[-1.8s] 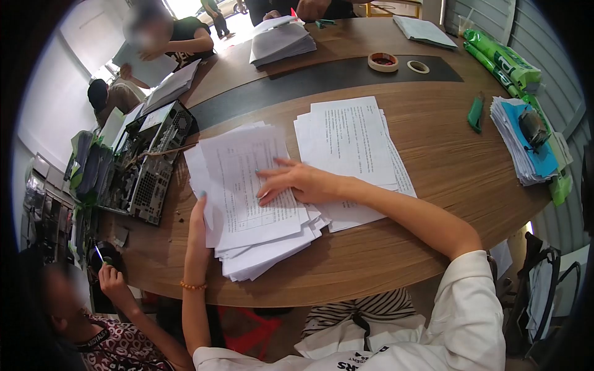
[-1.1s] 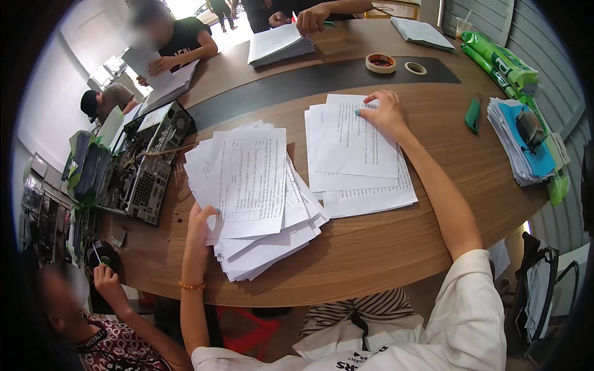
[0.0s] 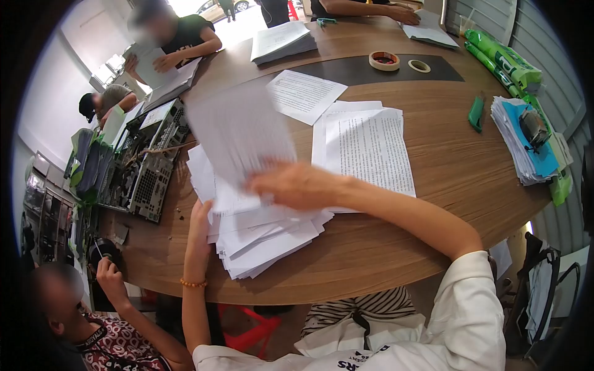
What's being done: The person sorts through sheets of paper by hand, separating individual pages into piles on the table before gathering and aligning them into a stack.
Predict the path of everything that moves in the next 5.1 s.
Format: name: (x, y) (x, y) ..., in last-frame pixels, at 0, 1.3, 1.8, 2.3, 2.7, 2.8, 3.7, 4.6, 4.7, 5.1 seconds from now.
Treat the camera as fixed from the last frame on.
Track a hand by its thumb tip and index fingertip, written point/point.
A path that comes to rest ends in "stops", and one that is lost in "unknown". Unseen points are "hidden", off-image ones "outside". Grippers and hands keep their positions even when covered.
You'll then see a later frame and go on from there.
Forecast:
printed text sheet: (241, 134) (257, 176) hidden hidden hidden hidden hidden hidden hidden hidden
small printed text sheet: (305, 96) (294, 63) (256, 177) (257, 181) (259, 182) (259, 193) hidden hidden hidden hidden
printed text sheet: (369, 156) (369, 156) (369, 156) (396, 157) (301, 52) (237, 125) (250, 182) hidden hidden hidden
printed text sheet: hidden hidden hidden hidden (367, 176) (367, 176) (363, 153) (248, 173) stops
printed text sheet: hidden hidden hidden hidden hidden hidden hidden (363, 160) (365, 155) (354, 131)
right hand: (266, 198)/(253, 184) (291, 110)/(292, 92) (257, 236)/(248, 221) (399, 129)/(391, 101) (322, 93)/(318, 79) (266, 187)/(255, 178) (364, 118)/(368, 99) (369, 129)/(374, 102) (389, 128)/(393, 105) (373, 88)/(373, 75)

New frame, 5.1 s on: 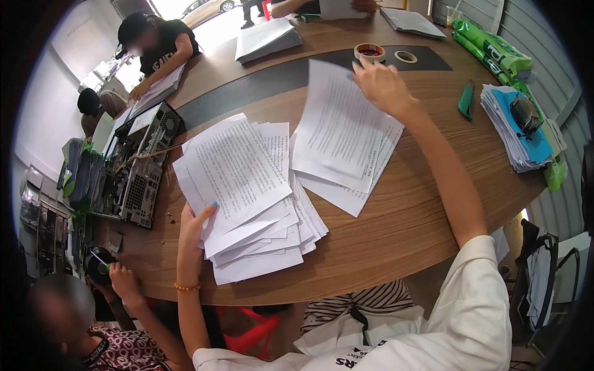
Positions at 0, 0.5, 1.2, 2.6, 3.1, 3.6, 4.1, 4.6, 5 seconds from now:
thick stack of printed papers: (251, 204) (251, 206) (252, 204) (255, 206) (255, 211) (250, 207) (243, 210) (244, 213) (241, 216)
printed text sheet: (340, 125) (236, 177) (238, 172) hidden hidden hidden hidden hidden hidden
printed text sheet: hidden (338, 138) (353, 110) (240, 181) (247, 189) hidden hidden hidden hidden
printed text sheet: hidden (381, 148) (381, 148) (360, 151) (232, 116) (222, 181) (210, 209) (240, 167) (211, 212)
left hand: (214, 205)/(210, 192) (208, 202)/(208, 190) (209, 208)/(207, 192) (214, 206)/(209, 191) (214, 206)/(209, 191) (213, 206)/(208, 191) (199, 201)/(206, 192) (202, 203)/(210, 190) (213, 202)/(215, 189)
right hand: (358, 80)/(358, 68) (259, 216)/(246, 195) (362, 93)/(367, 85) (382, 123)/(388, 105) (295, 86)/(285, 71) (260, 165)/(268, 164) (256, 234)/(263, 229) (287, 146)/(283, 152) (248, 241)/(240, 233)

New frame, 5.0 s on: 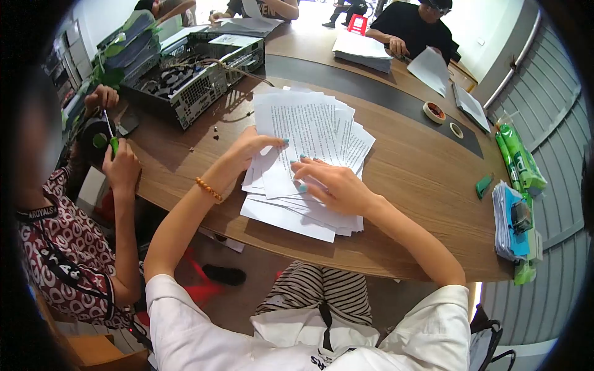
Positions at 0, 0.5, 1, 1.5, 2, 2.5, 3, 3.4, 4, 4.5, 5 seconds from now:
thick stack of printed papers: (306, 165) (361, 92) (355, 118) (375, 75) (373, 56) (347, 133) (352, 107) (357, 131) (362, 93) (373, 135) (369, 153)
printed text sheet: (299, 144) (363, 83) (372, 73) (380, 65) (365, 47) (357, 71) (350, 90) (354, 120) (360, 79) (363, 127) (359, 148)
left hand: (284, 141)/(286, 132) (327, 93)/(326, 81) (332, 93)/(329, 69) (346, 86)/(338, 67) (338, 89)/(327, 68) (314, 116)/(311, 106) (330, 96)/(325, 89) (346, 113)/(339, 108) (327, 95)/(329, 91) (352, 132)/(341, 122) (356, 135)/(349, 134)
right hand: (309, 186)/(304, 177) (389, 106)/(387, 82) (371, 106)/(393, 84) (406, 85)/(414, 80) (392, 96)/(396, 92) (396, 110)/(385, 102) (373, 134)/(367, 118) (377, 116)/(374, 103) (383, 112)/(383, 100) (388, 150)/(385, 145) (408, 143)/(390, 143)

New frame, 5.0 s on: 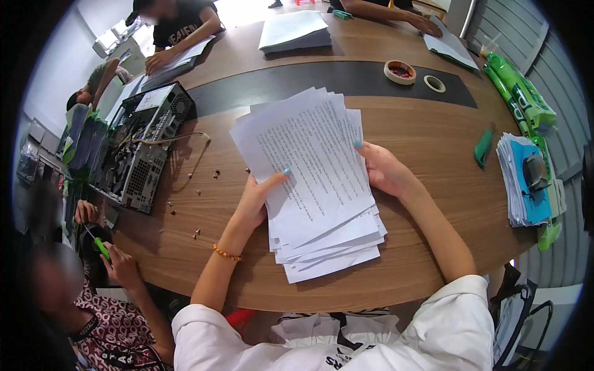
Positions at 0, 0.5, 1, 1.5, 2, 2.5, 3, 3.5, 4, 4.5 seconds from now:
thick stack of printed papers: (312, 184) (312, 191) (324, 209) (301, 178) (314, 180) (318, 190) (304, 184) (303, 183) (307, 183) (313, 156)
printed text sheet: (308, 169) (308, 174) (323, 197) (296, 150) (315, 151) (316, 176) (302, 168) (304, 164) (309, 165) (317, 142)
left hand: (286, 172)/(286, 163) (284, 177)/(285, 162) (303, 187)/(300, 173) (257, 153)/(271, 151) (286, 171)/(274, 153) (285, 173)/(288, 159) (267, 168)/(274, 148) (269, 165)/(273, 147) (271, 163)/(277, 146) (286, 173)/(263, 136)
right hand: (355, 156)/(340, 153) (381, 124)/(363, 130) (349, 143)/(345, 137) (328, 179)/(321, 164) (331, 177)/(329, 160) (340, 167)/(337, 162) (326, 158)/(327, 155) (325, 157)/(325, 155) (330, 158)/(329, 153) (344, 156)/(353, 137)

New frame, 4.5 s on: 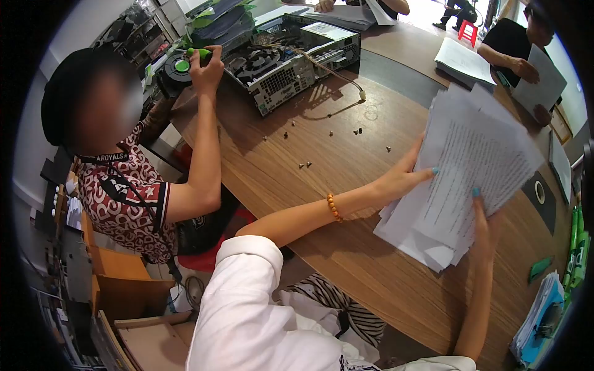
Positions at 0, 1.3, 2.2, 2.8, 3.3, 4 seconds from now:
thick stack of printed papers: (457, 176) (459, 174) (485, 181) (477, 162) (461, 179) (458, 164)
printed text sheet: (466, 169) (468, 164) (484, 186) (479, 171) (472, 166) (462, 159)
left hand: (435, 173)/(431, 133) (434, 170)/(437, 145) (425, 175)/(415, 130) (425, 174)/(425, 134) (425, 169)/(426, 153) (423, 177)/(419, 158)
right hand: (476, 193)/(485, 185) (473, 197)/(475, 192) (469, 213)/(472, 201) (473, 199)/(477, 192) (465, 199)/(470, 191) (461, 195)/(464, 190)

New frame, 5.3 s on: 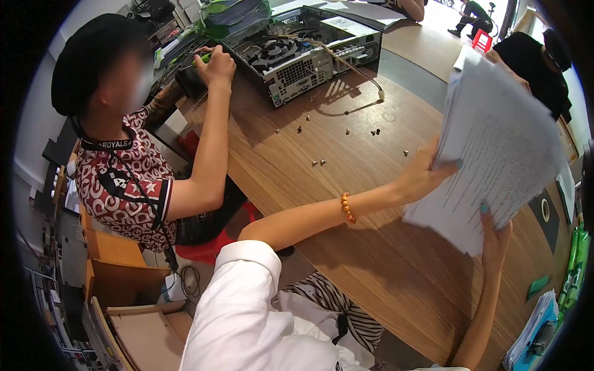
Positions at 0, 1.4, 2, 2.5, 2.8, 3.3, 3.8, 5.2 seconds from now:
thick stack of printed papers: (484, 156) (467, 178) (441, 168) (447, 171) (446, 173) (372, 126) (439, 163) (431, 168)
printed text sheet: (490, 156) hidden (445, 167) (451, 165) (451, 163) (375, 118) (444, 156) (443, 160)
left hand: (460, 167)/(460, 138) (433, 189)/(437, 166) (429, 141)/(432, 141) (436, 151)/(439, 149) (436, 152)/(437, 143) (210, 58)/(210, 57) (385, 100)/(393, 97) (411, 141)/(424, 150)
right hand: (486, 208)/(484, 204) (473, 206)/(469, 199) (454, 207)/(470, 181) (467, 196)/(470, 189) (470, 200)/(473, 191) (472, 167)/(477, 163) (475, 179)/(480, 178) (465, 169)/(460, 161)

